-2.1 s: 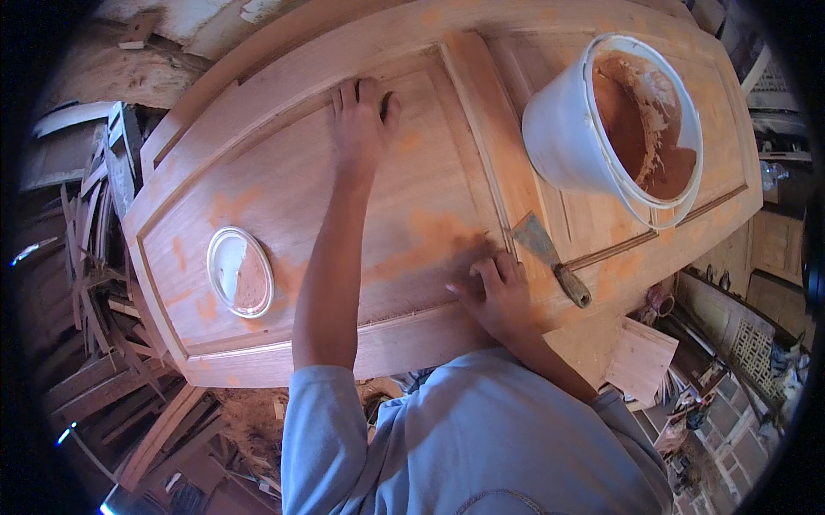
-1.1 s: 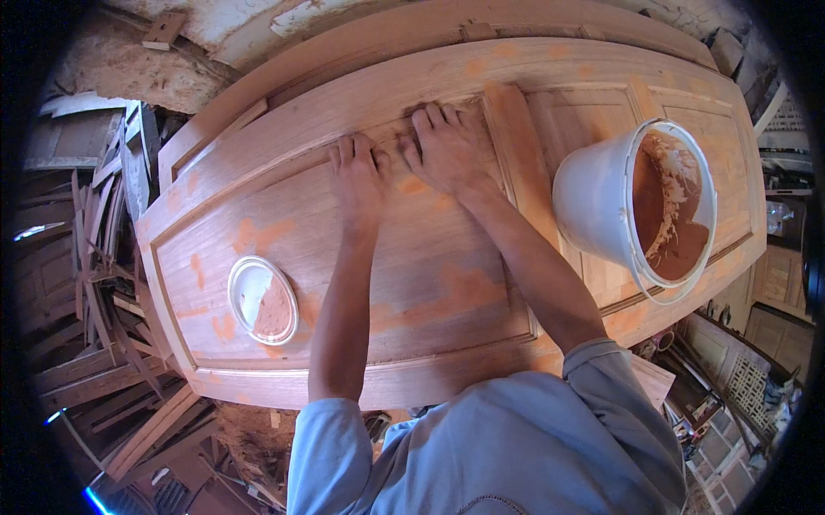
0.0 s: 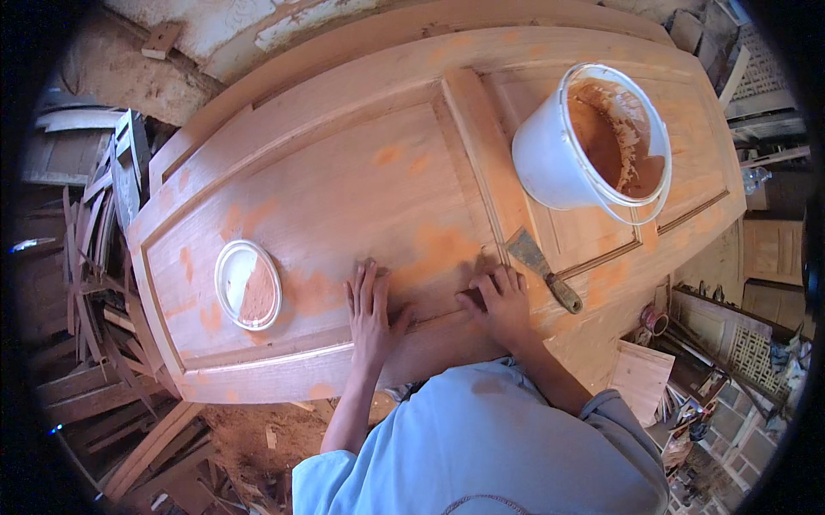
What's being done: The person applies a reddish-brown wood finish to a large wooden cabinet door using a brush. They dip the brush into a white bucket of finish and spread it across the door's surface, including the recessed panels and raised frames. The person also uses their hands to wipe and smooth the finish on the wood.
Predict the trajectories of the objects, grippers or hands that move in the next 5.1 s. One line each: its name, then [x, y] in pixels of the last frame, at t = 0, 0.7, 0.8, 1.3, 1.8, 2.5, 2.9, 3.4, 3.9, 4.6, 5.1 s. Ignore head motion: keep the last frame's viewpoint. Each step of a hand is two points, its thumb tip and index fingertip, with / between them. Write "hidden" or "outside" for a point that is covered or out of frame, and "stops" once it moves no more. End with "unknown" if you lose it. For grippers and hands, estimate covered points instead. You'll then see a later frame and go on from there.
left hand: [408, 309]/[386, 273] [411, 313]/[389, 280] [413, 317]/[390, 284] [416, 315]/[385, 285] [409, 309]/[379, 275] [399, 136]/[383, 114] [416, 115]/[403, 97] [376, 278]/[349, 251] [232, 378]/[228, 374] [207, 359]/[183, 350] [202, 353]/[183, 342]
right hand: [463, 297]/[477, 284] [462, 302]/[481, 299] [463, 306]/[483, 304] [470, 306]/[492, 309] [470, 301]/[484, 300] [517, 339]/[526, 340] [520, 339]/[528, 341] [517, 326]/[521, 316] [517, 302]/[527, 289] [319, 367]/[320, 367] [223, 355]/[224, 348]

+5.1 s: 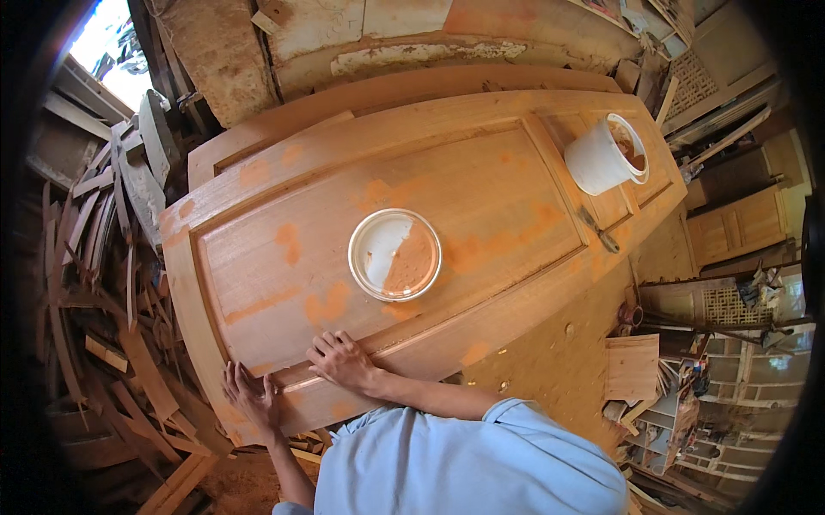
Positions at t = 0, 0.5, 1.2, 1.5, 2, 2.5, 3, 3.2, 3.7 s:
left hand: [264, 376]/[236, 364] [276, 375]/[214, 365] [281, 378]/[221, 372] [270, 363]/[215, 356] [214, 397]/[209, 402] [204, 395]/[204, 399] [212, 404]/[213, 411] [213, 404]/[214, 411] [221, 410]/[215, 416]
right hand: [313, 365]/[316, 356] [311, 362]/[300, 339] [318, 363]/[307, 339] [308, 349]/[298, 324] [370, 368]/[370, 355] [387, 356]/[393, 328] [390, 362]/[396, 335] [390, 360]/[395, 335] [310, 297]/[317, 283]

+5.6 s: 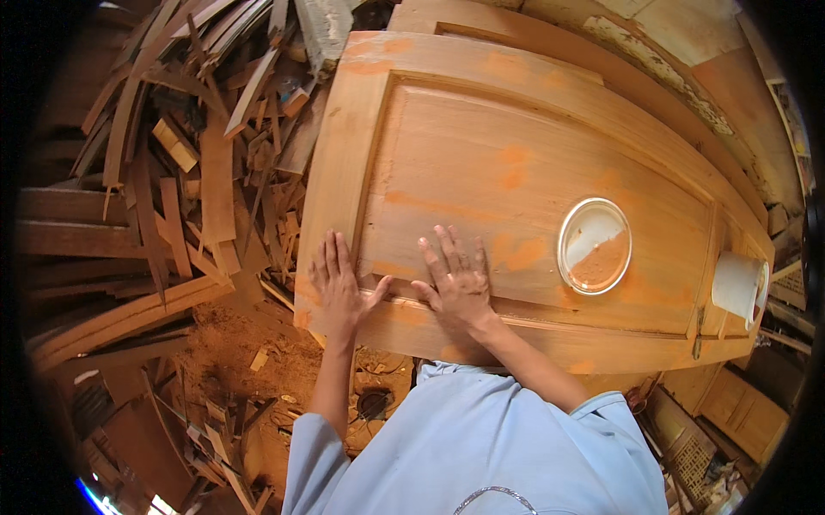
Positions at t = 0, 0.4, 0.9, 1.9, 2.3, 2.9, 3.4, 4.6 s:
left hand: [388, 278]/[336, 237] [393, 282]/[338, 239] [393, 281]/[338, 244] [378, 282]/[330, 233] [349, 244]/[320, 213] [491, 330]/[483, 304] [621, 341]/[617, 321] [687, 312]/[697, 281]
right hand: [417, 287]/[422, 244] [420, 288]/[423, 248] [418, 288]/[423, 249] [412, 294]/[415, 254] [406, 271]/[413, 240] [612, 390]/[613, 388] [638, 412]/[637, 412] [707, 319]/[723, 301]

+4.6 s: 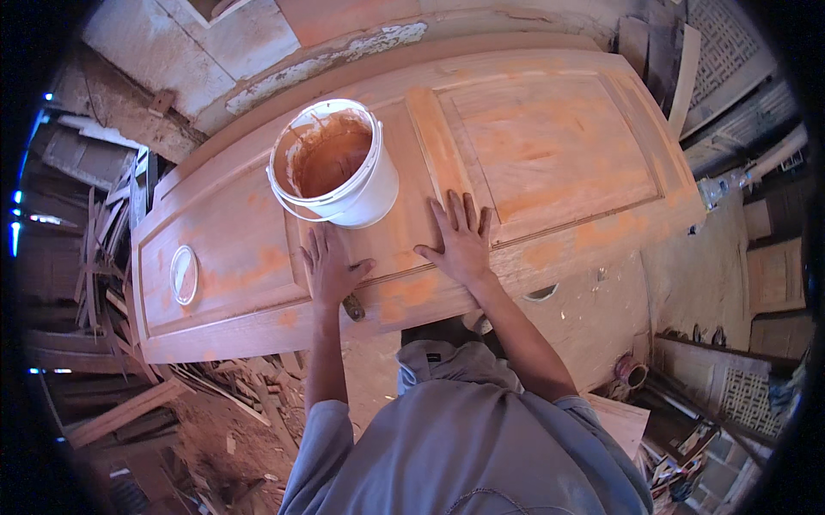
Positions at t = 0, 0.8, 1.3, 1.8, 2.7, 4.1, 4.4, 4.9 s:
left hand: [371, 264]/[325, 225] [369, 268]/[327, 234] [422, 293]/[385, 257] [457, 301]/[408, 263] [449, 296]/[405, 265] [450, 301]/[409, 270] [454, 302]/[408, 273] [455, 306]/[415, 281]
right hand: [420, 249]/[439, 201] [419, 251]/[440, 209] [415, 141]/[415, 136] [385, 119]/[385, 111] [377, 122]/[380, 110] [369, 125]/[366, 116] [372, 138]/[367, 131] [393, 151]/[389, 144]

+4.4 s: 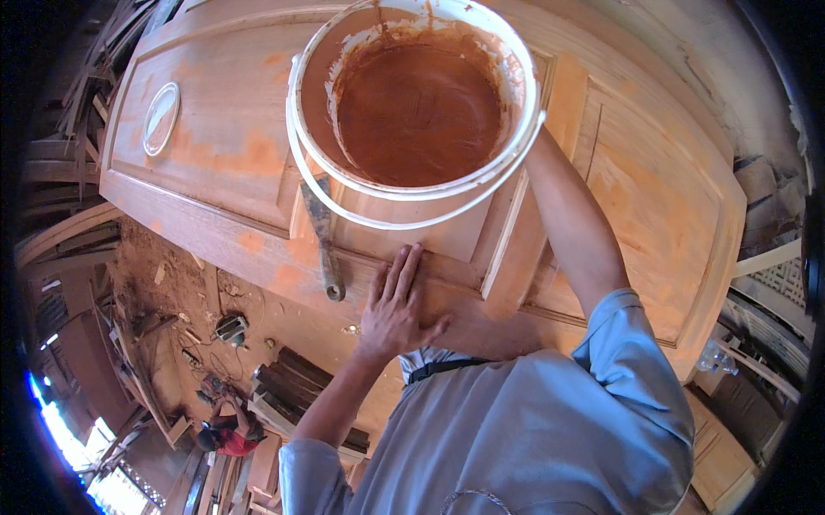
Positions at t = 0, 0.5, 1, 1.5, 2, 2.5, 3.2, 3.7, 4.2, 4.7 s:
left hand: [448, 319]/[420, 258] [446, 324]/[422, 269] [443, 320]/[421, 265] [437, 303]/[417, 253] [433, 298]/[413, 252] [428, 297]/[410, 254] [425, 292]/[412, 249] [389, 219]/[359, 198] [413, 227]/[378, 204] [419, 233]/[383, 211]
right hand: [476, 67]/[475, 54] [491, 101]/[491, 89] [486, 74]/[487, 63] [714, 146]/[718, 133] [690, 285]/[693, 280] [678, 306]/[681, 301] [659, 329]/[663, 329] [658, 322]/[662, 322] stops

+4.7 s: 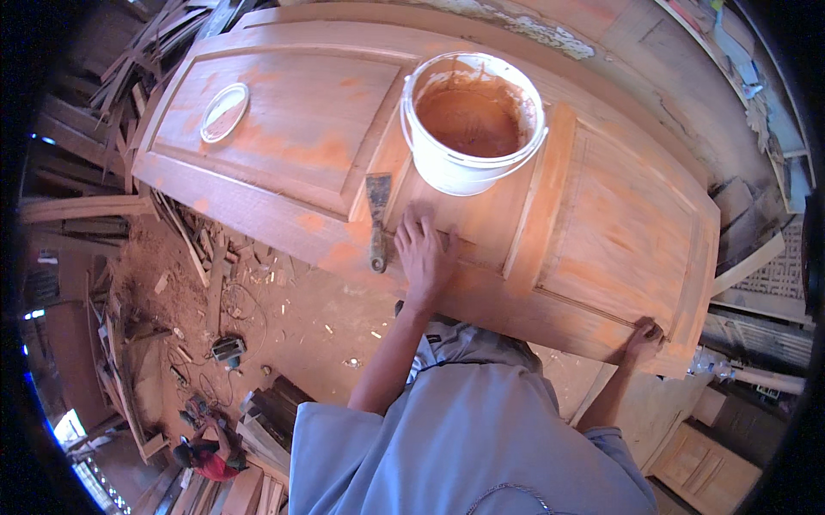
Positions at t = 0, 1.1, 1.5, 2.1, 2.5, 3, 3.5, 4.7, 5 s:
left hand: [452, 231]/[424, 212] [435, 215]/[409, 208] [440, 213]/[409, 212] [537, 282]/[534, 252] [534, 283]/[535, 248] [539, 283]/[538, 253] [539, 280]/[545, 248] [506, 277]/[494, 252] [495, 281]/[472, 259]
right hand: [650, 323]/[654, 325] [643, 325]/[648, 325] [644, 322]/[651, 324] [660, 318]/[666, 323] [661, 307]/[661, 316] [663, 310]/[663, 317] [657, 323]/[674, 313] [672, 323]/[678, 319] [673, 323]/[679, 320]

